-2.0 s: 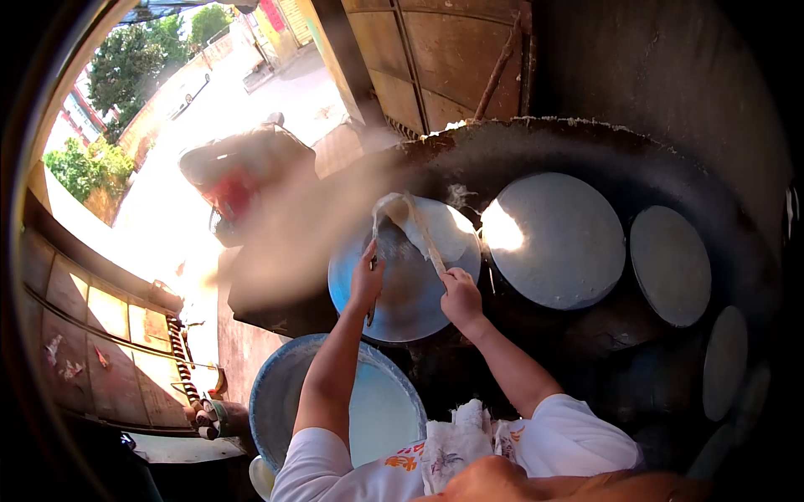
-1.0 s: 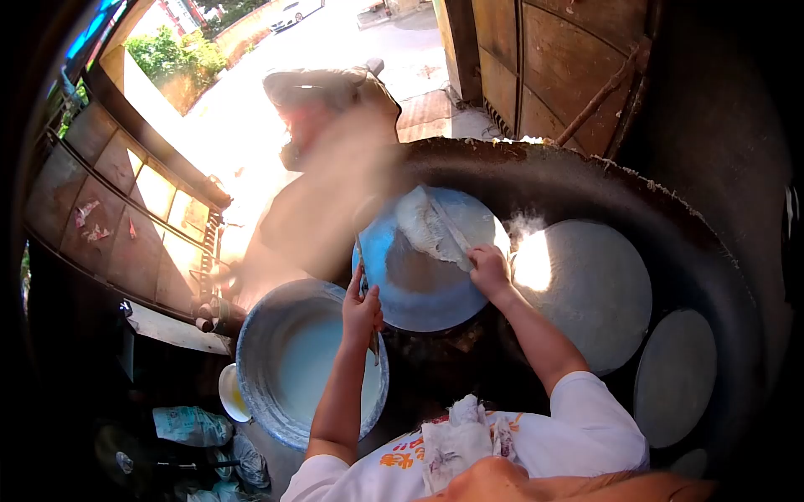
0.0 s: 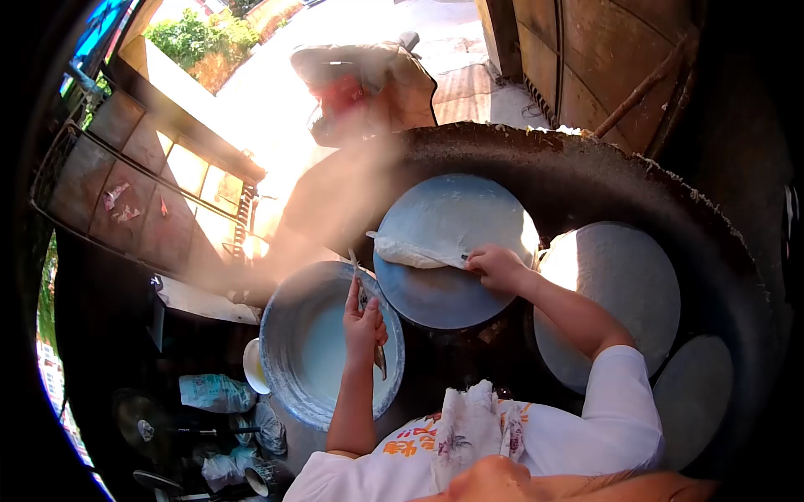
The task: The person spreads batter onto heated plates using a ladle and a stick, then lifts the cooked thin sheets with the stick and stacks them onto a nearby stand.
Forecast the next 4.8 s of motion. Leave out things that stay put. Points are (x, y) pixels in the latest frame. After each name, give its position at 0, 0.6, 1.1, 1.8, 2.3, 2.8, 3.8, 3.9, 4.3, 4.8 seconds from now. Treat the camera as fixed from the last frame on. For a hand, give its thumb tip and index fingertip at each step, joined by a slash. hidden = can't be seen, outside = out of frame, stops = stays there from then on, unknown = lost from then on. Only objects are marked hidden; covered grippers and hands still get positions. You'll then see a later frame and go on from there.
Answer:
metal ladle: (354, 264) (372, 311) (316, 325) (263, 347) (298, 332) (403, 308) (419, 275) (415, 288) (353, 336) hidden
long flat wooden stick: (425, 252) (451, 280) (402, 321) (403, 340) (464, 340) (504, 303) (514, 319) (476, 336) (486, 312) (446, 460)
left hand: (375, 302)/(357, 280) (387, 350)/(373, 325) (335, 375)/(314, 340) (275, 387)/(266, 354) (314, 378)/(304, 342) (409, 365)/(400, 324) (420, 272)/(415, 285) (422, 289)/(416, 304) (341, 341)/(331, 363) (370, 351)/(374, 358)
right hand: (482, 276)/(471, 273) (513, 291)/(496, 281) (423, 374)/(422, 357) (389, 362)/(398, 351) (461, 367)/(468, 352) (506, 334)/(511, 318) (505, 360)/(511, 347) (474, 370)/(473, 358) (485, 348)/(493, 333) (432, 489)/(447, 482)

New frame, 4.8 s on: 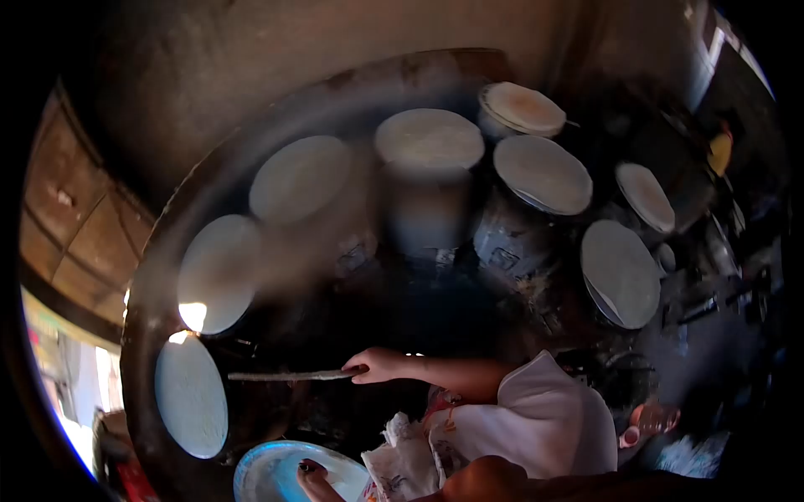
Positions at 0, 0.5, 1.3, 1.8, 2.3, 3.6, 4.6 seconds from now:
long flat wooden stick: (299, 375) (578, 252) (636, 221) (687, 328) (690, 294) (674, 231) (632, 282)
thin round cooked sheet: (621, 272) (621, 272) (640, 261) (653, 272) (632, 274) (620, 278) (617, 277)
left hand: (290, 470)/(296, 466) (502, 264)/(502, 257) (622, 252)/(619, 247) (661, 238)/(662, 233) (632, 257)/(636, 254) (614, 227)/(620, 212) (589, 252)/(603, 246)
right hand: (357, 381)/(346, 369) (605, 295)/(605, 292) (661, 265)/(665, 257) (661, 337)/(663, 346) (669, 303)/(672, 306) (678, 268)/(684, 270) (638, 325)/(642, 318)

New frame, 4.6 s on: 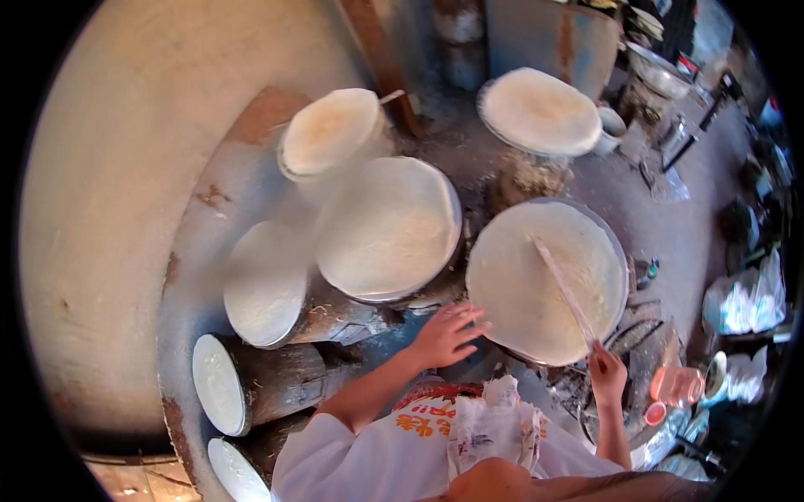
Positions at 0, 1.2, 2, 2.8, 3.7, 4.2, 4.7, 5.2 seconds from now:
long flat wooden stick: (568, 297) (482, 177) (470, 208) (575, 264) (590, 294) (616, 298) (595, 338) (636, 264)
thin round cooked sheet: (545, 282) (545, 282) (545, 282) (545, 282) (545, 282) (545, 282) (548, 274) (560, 250)
thin round cooked sheet: (386, 227) (331, 99) (335, 135) (329, 128) stops
small dark scraper: hidden hidden hidden (641, 405) (641, 405) (641, 405) (633, 390) (571, 335)
left hand: (468, 343)/(484, 325) (257, 90)/(261, 90) (287, 155)/(285, 159) (540, 372)/(554, 330) (535, 388)/(540, 370) (584, 409)/(588, 376) (532, 354)/(532, 346) (540, 301)/(530, 292)
right hand: (594, 360)/(599, 344) (491, 243)/(497, 232) (464, 273)/(478, 263) (549, 318)/(542, 321) (610, 338)/(611, 326) (589, 372)/(577, 369) (629, 396)/(637, 379) (572, 357)/(574, 347)

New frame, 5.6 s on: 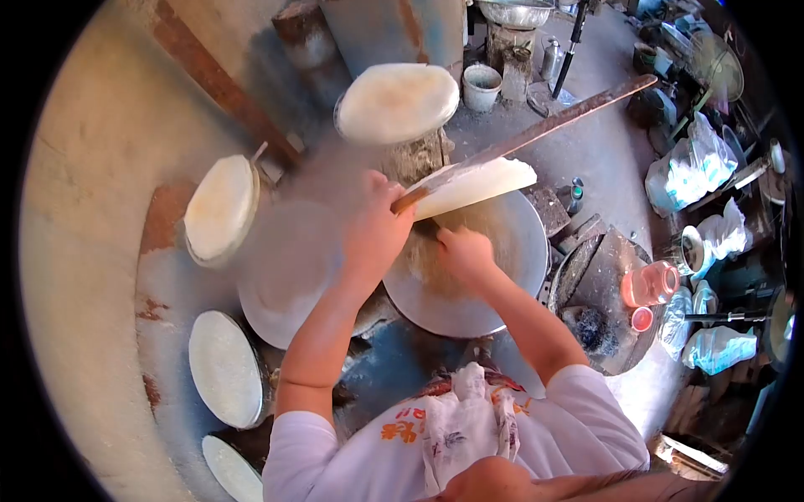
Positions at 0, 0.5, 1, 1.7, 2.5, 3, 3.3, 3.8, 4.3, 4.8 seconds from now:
long flat wooden stick: (521, 138) (459, 39) outside (233, 190) outside outside outside outside hidden outside
thin round cooked sheet: (465, 186) (399, 162) (355, 72) (395, 103) hidden hidden hidden hidden hidden hidden
left hand: (411, 212)/(398, 203) (345, 138)/(334, 123) (294, 1)/(294, 0) (262, 277)/(271, 273) outside outside outside outside unknown
right hand: (450, 251)/(452, 246) (508, 213)/(530, 162) (406, 79)/(415, 78) (448, 96)/(457, 94) outside outside outside outside unknown

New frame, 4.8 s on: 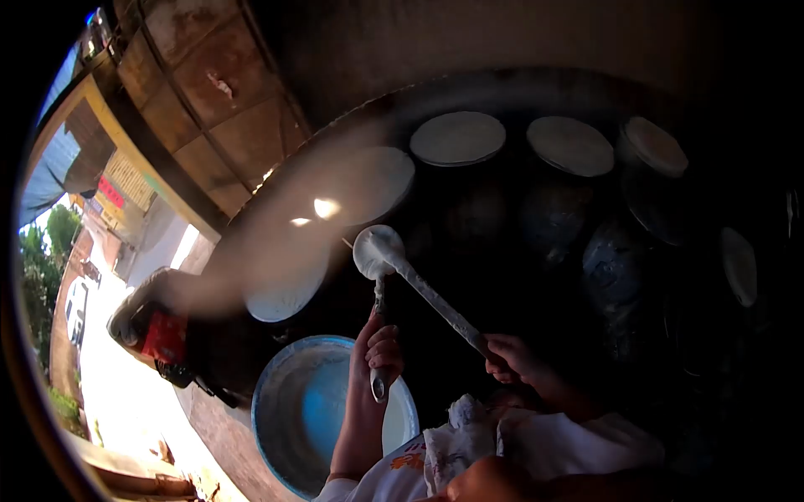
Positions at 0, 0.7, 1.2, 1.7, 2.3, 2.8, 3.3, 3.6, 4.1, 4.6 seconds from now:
metal ladle: (379, 295) (695, 197) (682, 198) (674, 182) (653, 162) (645, 162) (646, 163) (652, 158) (656, 189) (635, 165)
long flat wooden stick: (438, 304) (691, 252) (684, 238) (687, 209) (679, 197) (675, 188) (679, 190) (685, 191) (672, 186) (673, 199)
left hand: (375, 315)/(375, 325) (685, 196)/(686, 200) (664, 202)/(674, 196) (660, 185)/(669, 180) (638, 168)/(645, 162) (638, 175)/(641, 165) (647, 176)/(644, 166) (653, 176)/(649, 165) (648, 203)/(646, 193) (637, 183)/(629, 172)
right hand: (493, 340)/(476, 335) (676, 270)/(677, 270) (664, 253)/(673, 249) (670, 230)/(674, 226) (666, 217)/(669, 212) (670, 210)/(671, 202) (682, 211)/(680, 205) (694, 218)/(692, 210) (685, 209)/(682, 201) (695, 224)/(691, 216)

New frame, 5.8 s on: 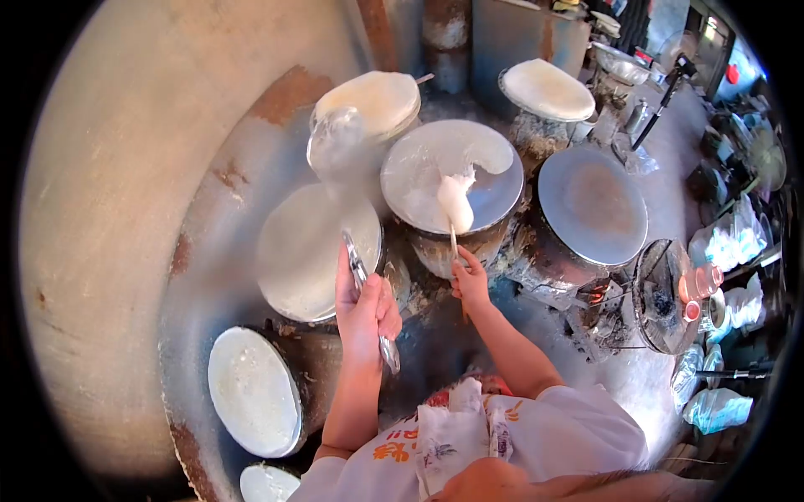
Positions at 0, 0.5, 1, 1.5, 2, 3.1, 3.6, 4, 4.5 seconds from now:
metal ladle: (348, 238) (366, 242) (496, 156) (487, 153) (506, 206) (545, 128) (584, 76) (656, 168) (653, 187)
long flat wooden stick: (455, 251) (499, 232) (525, 184) (537, 163) (521, 222) (577, 85) (573, 95) (667, 204) (658, 207)
left hand: (372, 277)/(343, 244) (395, 279)/(364, 246) (518, 187)/(489, 166) (488, 164)/(490, 165) (512, 204)/(516, 214) (536, 135)/(549, 145) (604, 102)/(590, 91) (647, 169)/(648, 179) (648, 186)/(648, 198)
right hand: (453, 261)/(457, 247) (513, 262)/(510, 251) (550, 210)/(541, 200) (560, 191)/(552, 182) (546, 246)/(538, 242) (570, 101)/(564, 107) (575, 109)/(569, 115) (664, 246)/(664, 238) (656, 256)/(661, 239)

